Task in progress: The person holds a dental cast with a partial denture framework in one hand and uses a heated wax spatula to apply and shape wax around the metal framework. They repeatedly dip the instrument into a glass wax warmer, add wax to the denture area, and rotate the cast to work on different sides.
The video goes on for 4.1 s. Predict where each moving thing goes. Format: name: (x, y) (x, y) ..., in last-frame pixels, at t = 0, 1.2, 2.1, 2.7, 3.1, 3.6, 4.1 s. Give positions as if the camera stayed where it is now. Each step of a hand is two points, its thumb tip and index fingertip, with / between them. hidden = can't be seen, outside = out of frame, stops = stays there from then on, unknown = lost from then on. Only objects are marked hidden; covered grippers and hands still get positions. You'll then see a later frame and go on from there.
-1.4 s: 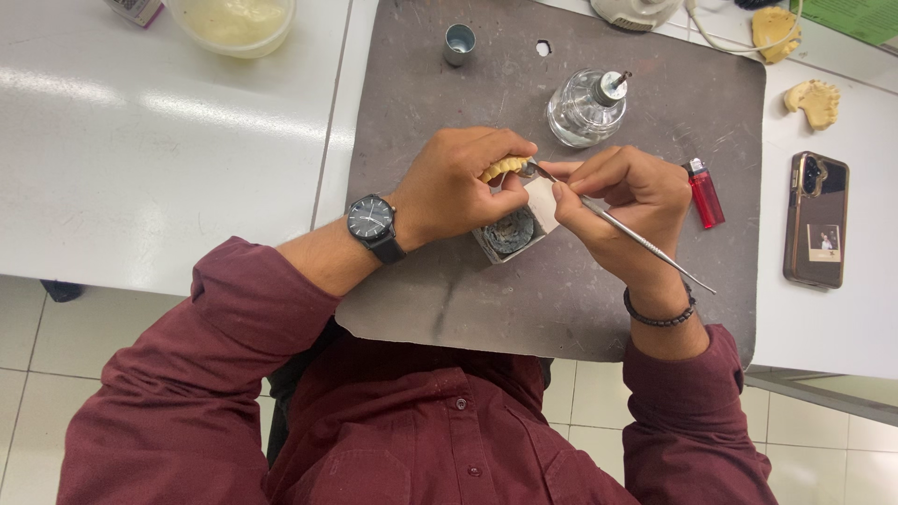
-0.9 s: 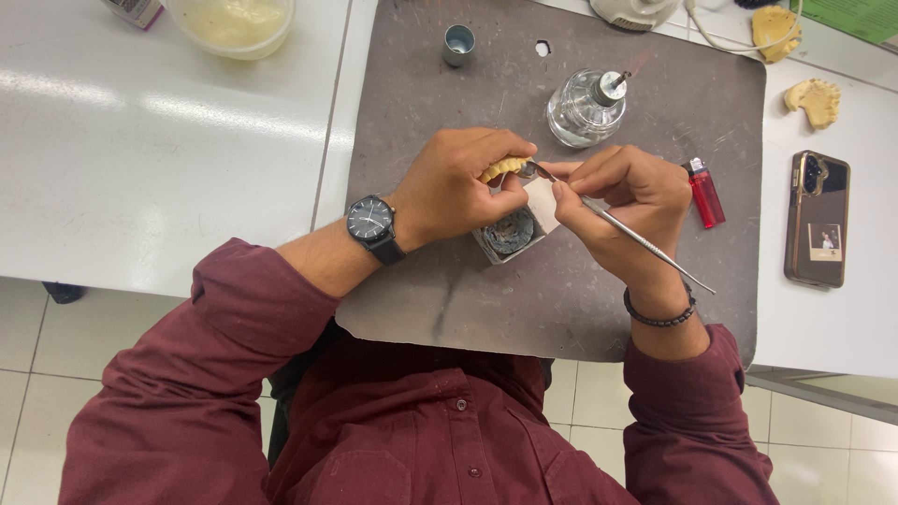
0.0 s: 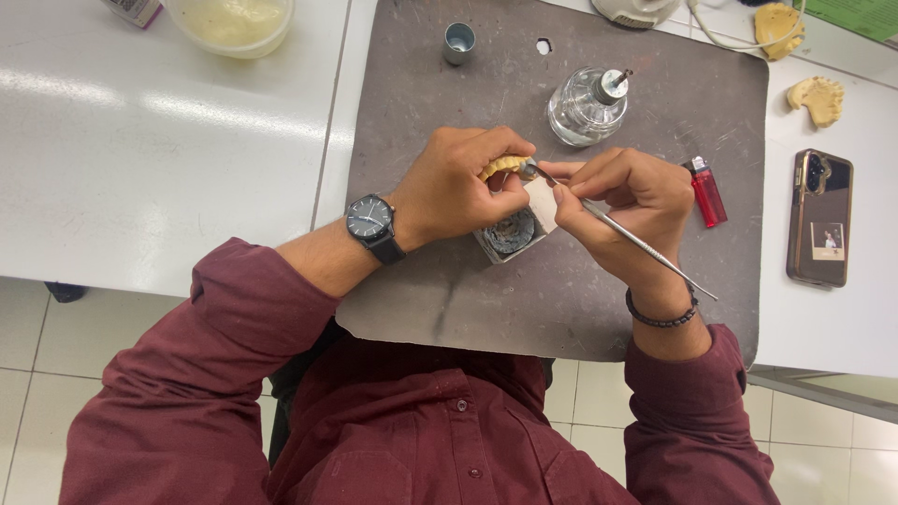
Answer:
metal wax spatula: (624, 233) (624, 228) (632, 230) (686, 204) (683, 191) stops
left hand: (516, 179)/(525, 153) (515, 177)/(528, 152) (515, 179)/(526, 154) (519, 182)/(538, 155) (522, 172)/(537, 140) stops
right hand: (551, 187)/(578, 195) (558, 184)/(583, 190) (572, 177)/(593, 191) (640, 136)/(661, 157) (640, 126)/(663, 146) (643, 127)/(668, 142) (645, 124)/(663, 148)

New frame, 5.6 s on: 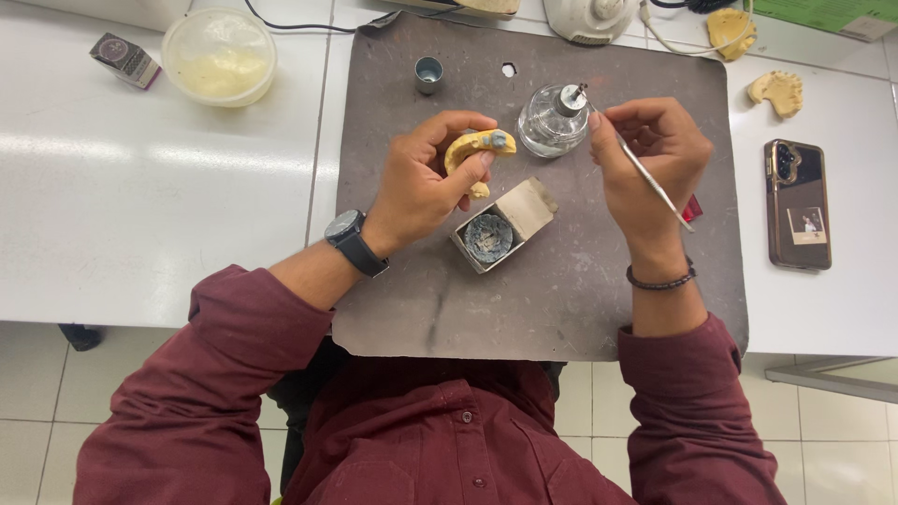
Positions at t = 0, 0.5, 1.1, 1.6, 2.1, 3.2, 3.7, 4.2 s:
yellow dental cast with blue wax: (477, 142) (477, 114) (482, 122) (485, 128) (476, 108) (473, 124) (482, 120) (473, 117)
metal wax spatula: (640, 167) (664, 141) (666, 185) (660, 189) (649, 163) (632, 159) (645, 172) (651, 148)
left hand: (487, 159)/(494, 127) (487, 127)/(495, 95) (490, 139)/(499, 107) (492, 145)/(502, 107) (484, 125)/(494, 96) (478, 138)/(493, 110) (487, 133)/(497, 98) (480, 129)/(489, 102)
right hand: (596, 116)/(612, 115) (626, 97)/(642, 98) (625, 132)/(641, 138) (621, 139)/(638, 140) (613, 117)/(629, 124) (596, 117)/(613, 121) (600, 124)/(617, 122) (609, 116)/(625, 111)

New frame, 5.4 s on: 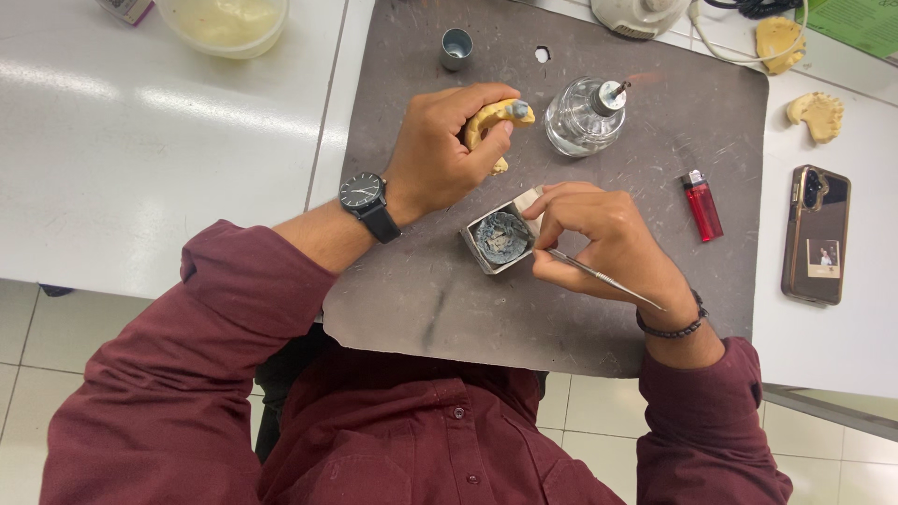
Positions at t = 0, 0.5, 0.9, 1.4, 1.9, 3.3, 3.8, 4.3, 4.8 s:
yellow dental cast with blue wax: (495, 114) (502, 119) (525, 178) (524, 182) (525, 183) (524, 184) (528, 180) (533, 175) (500, 117)
metal wax spatula: (589, 271) (669, 243) (670, 224) (670, 225) (671, 225) (671, 228) (694, 161) (691, 162) (662, 217)
left hand: (505, 126)/(512, 97) (516, 130)/(523, 104) (534, 189)/(542, 180) (532, 196)/(541, 183) (535, 196)/(544, 184) (531, 199)/(542, 186) (535, 188)/(548, 176) (541, 187)/(554, 167) (511, 127)/(517, 106)
right hand: (538, 253)/(553, 247) (581, 216)/(597, 210) (605, 188)/(632, 205) (597, 185)/(623, 207) (599, 181)/(626, 197) (596, 188)/(620, 208) (658, 128)/(672, 126) (656, 123)/(667, 118) (588, 208)/(605, 207)

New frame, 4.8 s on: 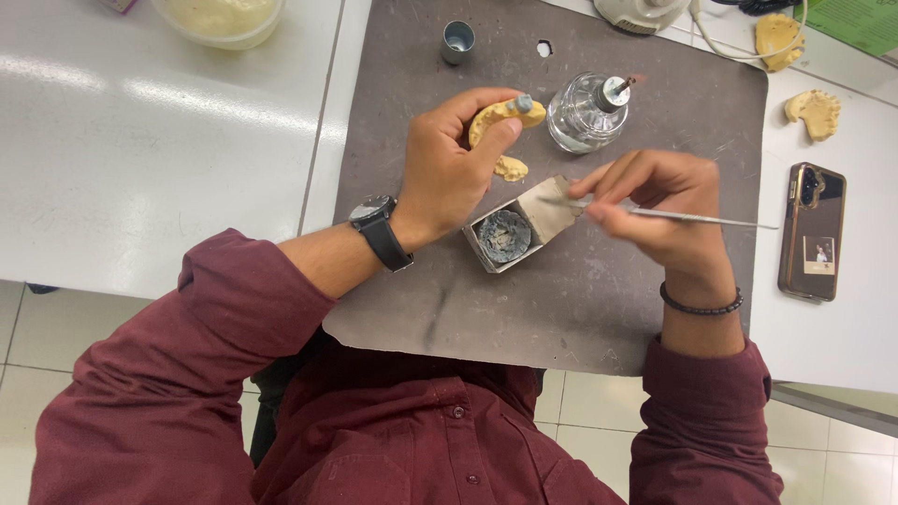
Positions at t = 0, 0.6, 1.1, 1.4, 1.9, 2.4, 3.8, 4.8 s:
yellow dental cast with blue wax: (504, 112) (519, 136) (532, 170) (532, 173) (530, 177) (530, 176) (528, 175) (520, 150)
metal wax spatula: (666, 215) (603, 259) (673, 193) (670, 211) (671, 234) (666, 235) (683, 210) (686, 184)
left hand: (514, 122)/(520, 101) (526, 152)/(532, 106) (538, 186)/(552, 153) (536, 192)/(553, 157) (536, 190)/(552, 168) (537, 192)/(553, 168) (534, 187)/(550, 165) (529, 163)/(539, 142)
right hand: (592, 205)/(609, 205) (546, 244)/(567, 245) (635, 177)/(642, 170) (616, 183)/(636, 192) (606, 193)/(635, 203) (601, 190)/(626, 201) (630, 164)/(652, 177) (637, 130)/(656, 132)

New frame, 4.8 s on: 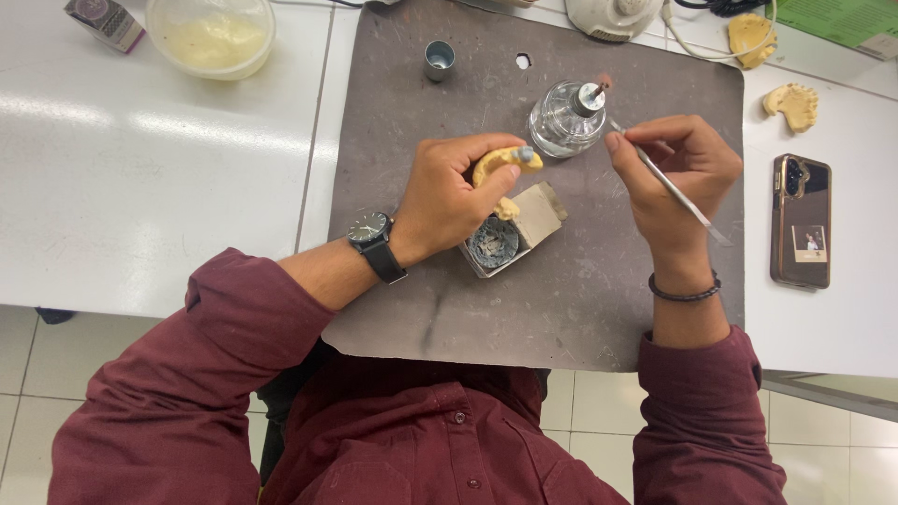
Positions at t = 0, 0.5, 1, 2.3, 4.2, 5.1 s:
yellow dental cast with blue wax: (504, 157) (490, 135) (489, 134) (509, 177) hidden (507, 157)
metal wax spatula: (666, 181) (595, 255) (602, 254) (641, 232) (641, 233) (675, 165)
left hand: (513, 169)/(522, 149) (497, 144)/(501, 119) (498, 143)/(504, 121) (518, 188)/(533, 166) unknown
right hand: (616, 132)/(634, 133) (534, 239)/(555, 246) (536, 238)/(557, 244) (576, 192)/(593, 203) (576, 193)/(595, 201) (637, 117)/(651, 122)

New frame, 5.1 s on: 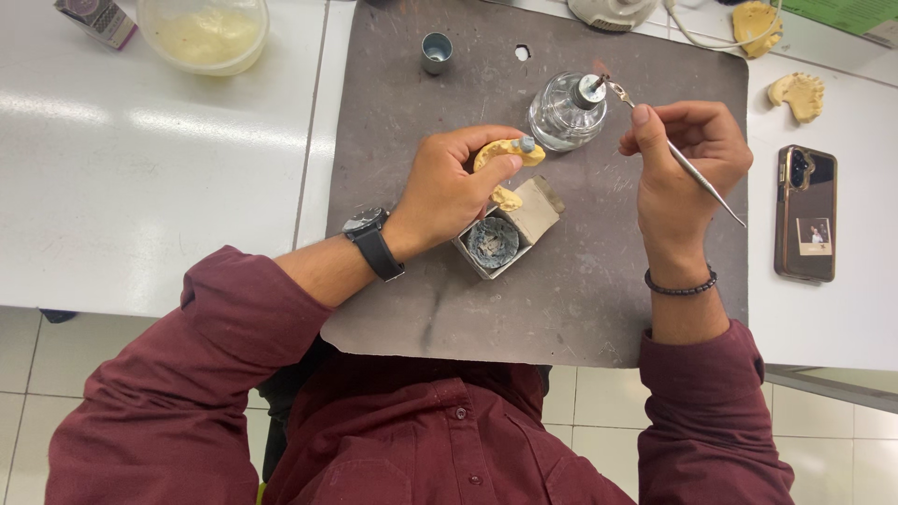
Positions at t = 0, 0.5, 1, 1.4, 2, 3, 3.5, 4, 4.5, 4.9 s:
yellow dental cast with blue wax: (507, 150) (525, 147) (527, 147) (490, 105) (496, 112) (525, 154) (525, 153) (527, 152) (524, 147) (522, 146)
metal wax spatula: (679, 156) (663, 145) (662, 144) (607, 242) (619, 239) (650, 225) (650, 224) (651, 221) (655, 155) (658, 154)
left hand: (517, 161)/(528, 144) (529, 168)/(544, 116) (527, 170)/(541, 117) (499, 117)/(496, 78) (506, 128)/(506, 90) (528, 172)/(544, 128) (527, 171)/(544, 126) (530, 173)/(545, 126) (525, 170)/(540, 122) (524, 166)/(537, 120)
right hand: (640, 107)/(654, 112) (633, 108)/(643, 104) (630, 110)/(640, 105) (546, 228)/(572, 233) (555, 219)/(577, 222) (598, 175)/(616, 188) (595, 175)/(616, 185) (607, 169)/(628, 181) (624, 117)/(631, 109) (624, 115)/(634, 109)

